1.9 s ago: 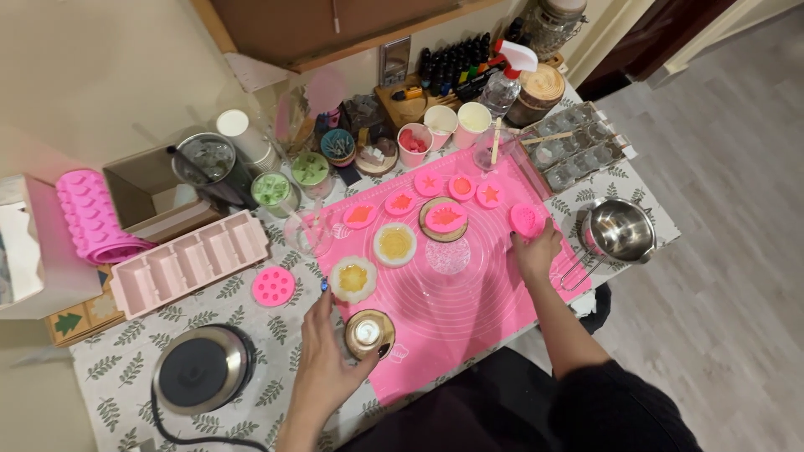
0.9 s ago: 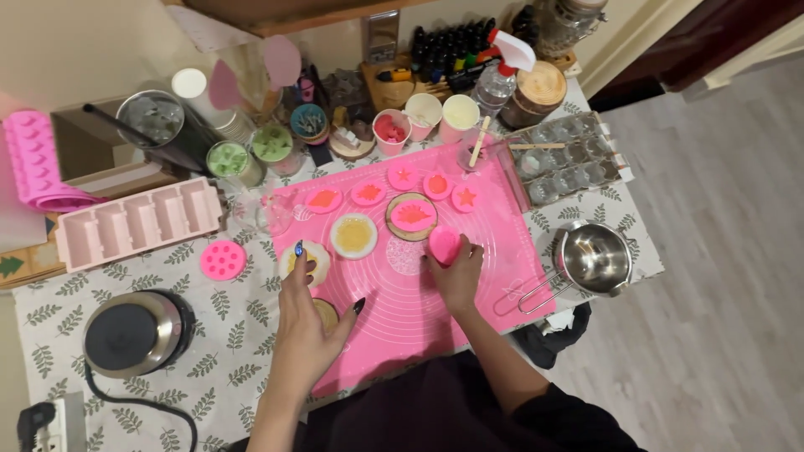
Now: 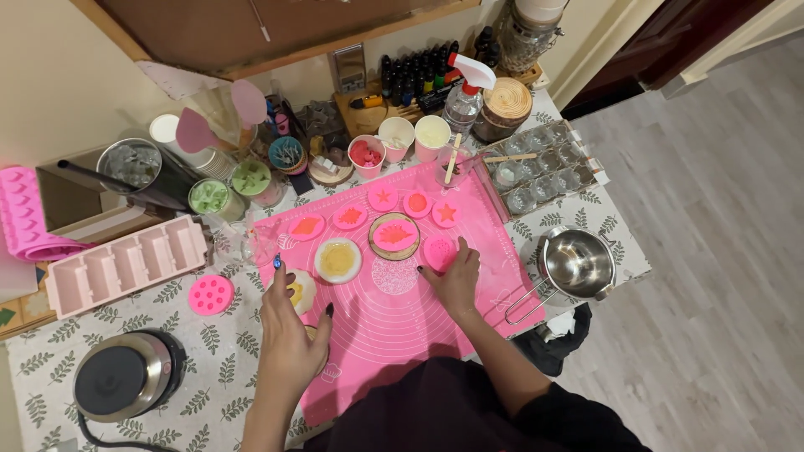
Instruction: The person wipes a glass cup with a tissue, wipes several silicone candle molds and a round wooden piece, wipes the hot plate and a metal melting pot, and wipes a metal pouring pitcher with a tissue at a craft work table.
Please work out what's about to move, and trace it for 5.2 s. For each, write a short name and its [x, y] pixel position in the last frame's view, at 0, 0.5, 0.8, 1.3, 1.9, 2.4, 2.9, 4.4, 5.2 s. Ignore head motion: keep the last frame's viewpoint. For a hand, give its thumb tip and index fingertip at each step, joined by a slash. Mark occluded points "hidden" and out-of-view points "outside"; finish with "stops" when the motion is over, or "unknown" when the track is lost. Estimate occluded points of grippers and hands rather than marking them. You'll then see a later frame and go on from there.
round pink silicone mold with dotted cavity: [438, 251] [440, 250] [440, 249] [445, 246] [405, 236] [400, 244] [395, 244] [392, 249] [408, 251]
left hand: [328, 315]/[279, 268] [324, 314]/[274, 270] [330, 314]/[279, 265] [367, 305]/[353, 266] [370, 243]/[376, 220] [359, 248]/[377, 219] [344, 253]/[357, 219] [343, 258]/[358, 240] [337, 266]/[299, 241]
right hand: [424, 269]/[461, 239] [432, 280]/[442, 251] [435, 273]/[441, 250] [433, 260]/[462, 238] [430, 239]/[429, 212] [430, 231]/[401, 211] [433, 233]/[404, 229] [426, 237]/[402, 238] [438, 254]/[426, 244]

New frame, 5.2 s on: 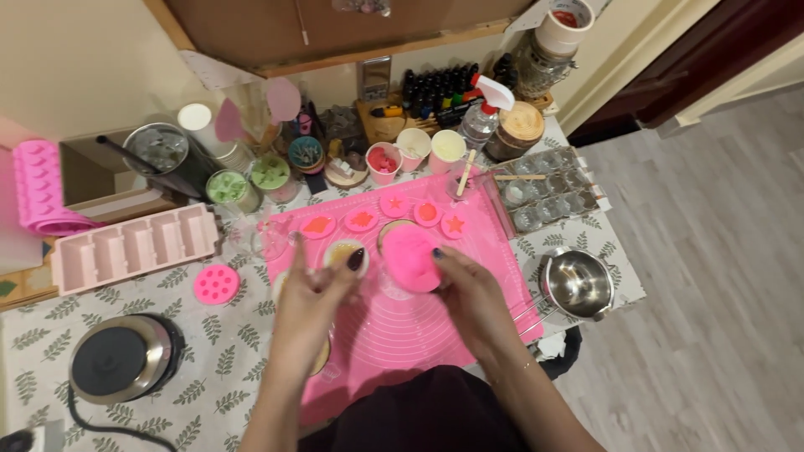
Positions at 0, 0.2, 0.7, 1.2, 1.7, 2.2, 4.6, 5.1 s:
round pink silicone mold with dotted cavity: [412, 257] [446, 272] [445, 281] [440, 279] [440, 274] stops
left hand: [347, 264]/[310, 238] [264, 296]/[187, 261] [267, 378]/[246, 351] [269, 331]/[268, 328] [329, 288]/[349, 287] [281, 316]/[249, 282] outside [2, 224]/outside
right hand: [442, 262]/[430, 252] [460, 273]/[462, 265] [457, 282]/[457, 280] [451, 270]/[440, 274] [453, 264]/[425, 282] [521, 305]/[567, 310] unknown

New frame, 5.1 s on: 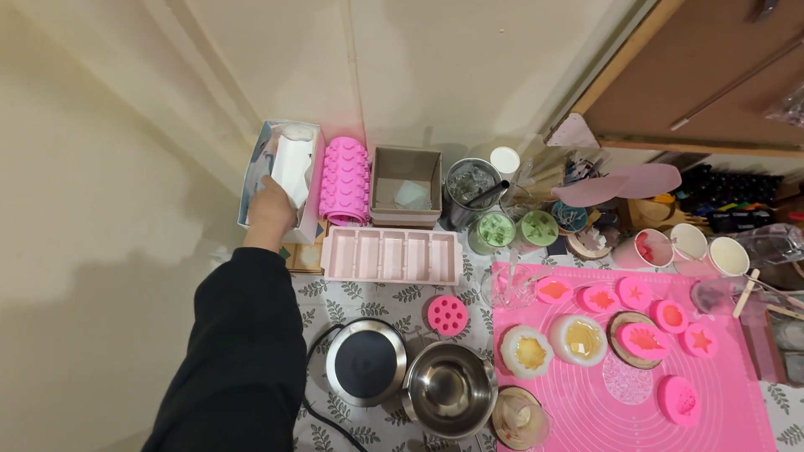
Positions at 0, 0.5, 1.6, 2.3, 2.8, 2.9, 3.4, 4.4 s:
steel melting pot with wire handle: hidden [454, 383] [456, 388] [423, 429] stops
white tissue: [291, 168] [295, 168] [294, 173] [334, 297] outside outside outside [363, 355]
left hand: [292, 209]/[264, 183] [298, 208]/[273, 188] [290, 202]/[270, 190] [279, 326]/[288, 298] outside outside outside outside/[306, 416]

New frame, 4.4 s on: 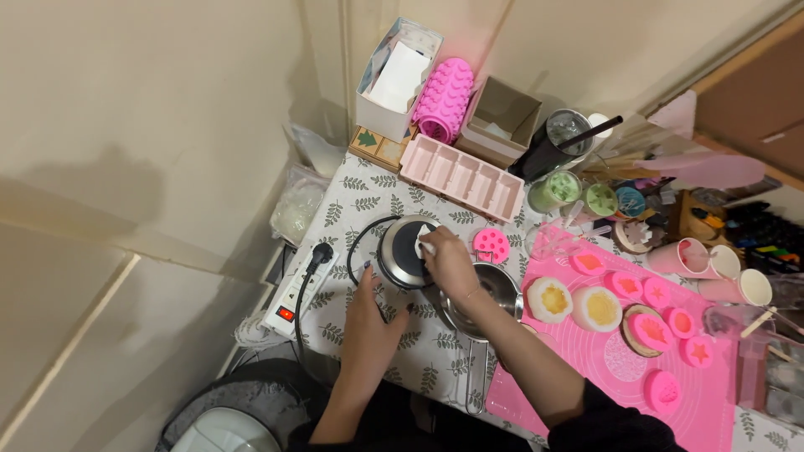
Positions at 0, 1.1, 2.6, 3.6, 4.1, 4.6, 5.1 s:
steel melting pot with wire handle: [485, 300] [485, 300] [485, 300] [471, 304] [495, 324] [531, 259] [529, 257]
white tissue: [425, 241] [415, 244] [421, 228] [551, 334] [612, 368] [586, 316] [572, 275]
left hand: [406, 311]/[366, 268] [407, 314]/[370, 273] [396, 299]/[355, 261] [470, 373]/[472, 375] [463, 395]/[448, 404] [428, 346]/[429, 359] [429, 344]/[419, 357]
right hand: [426, 252]/[424, 242] [421, 253]/[418, 245] [424, 242]/[422, 233] [553, 333]/[541, 339] [626, 361]/[613, 337] [598, 318]/[592, 297] [584, 293]/[585, 264]

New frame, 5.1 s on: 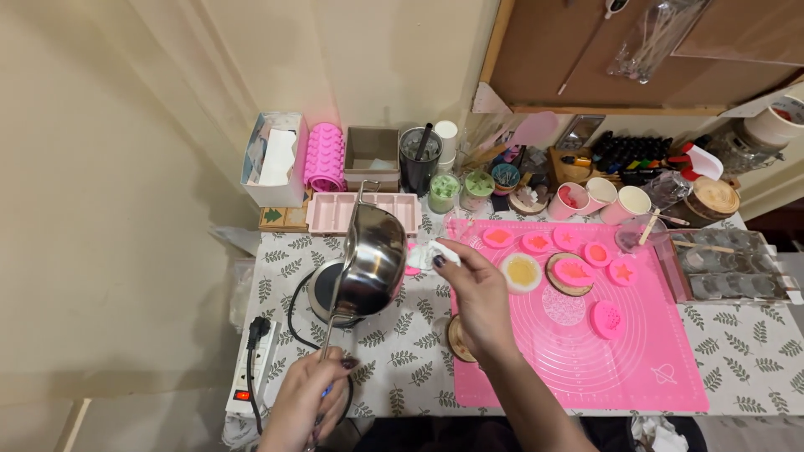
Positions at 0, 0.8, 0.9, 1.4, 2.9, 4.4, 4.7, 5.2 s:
steel melting pot with wire handle: [372, 260] [355, 295] [361, 297] [365, 290] [335, 261] stops
white tissue: [432, 256] [421, 263] [423, 264] [423, 272] [496, 289] [737, 322] [781, 370] [723, 451]
left hand: [341, 362]/[336, 377] [317, 401]/[304, 402] [319, 399]/[307, 402] [328, 384]/[324, 403] [331, 356]/[284, 327] [690, 284]/[679, 268] [715, 279]/[701, 269] [742, 290]/[729, 277]
right hand: [444, 266]/[441, 243] [433, 283]/[423, 260] [435, 284]/[426, 261] [440, 293]/[431, 276] [512, 302]/[506, 280] [785, 344]/[778, 330] outside outside

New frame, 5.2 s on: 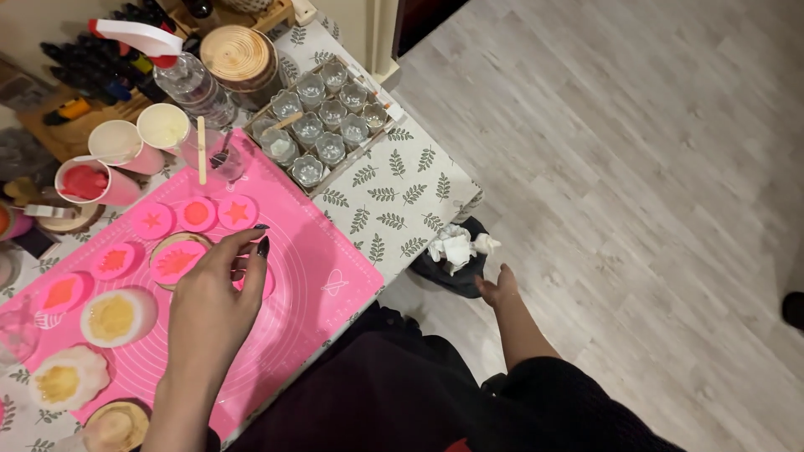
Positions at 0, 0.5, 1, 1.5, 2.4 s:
left hand: [262, 252]/[257, 233] [121, 320]/[69, 299] [21, 446]/outside outside outside
right hand: [502, 264]/[496, 275] [485, 247]/[476, 254] [306, 231]/[306, 274] [120, 364]/[112, 369] [61, 366]/[60, 373]

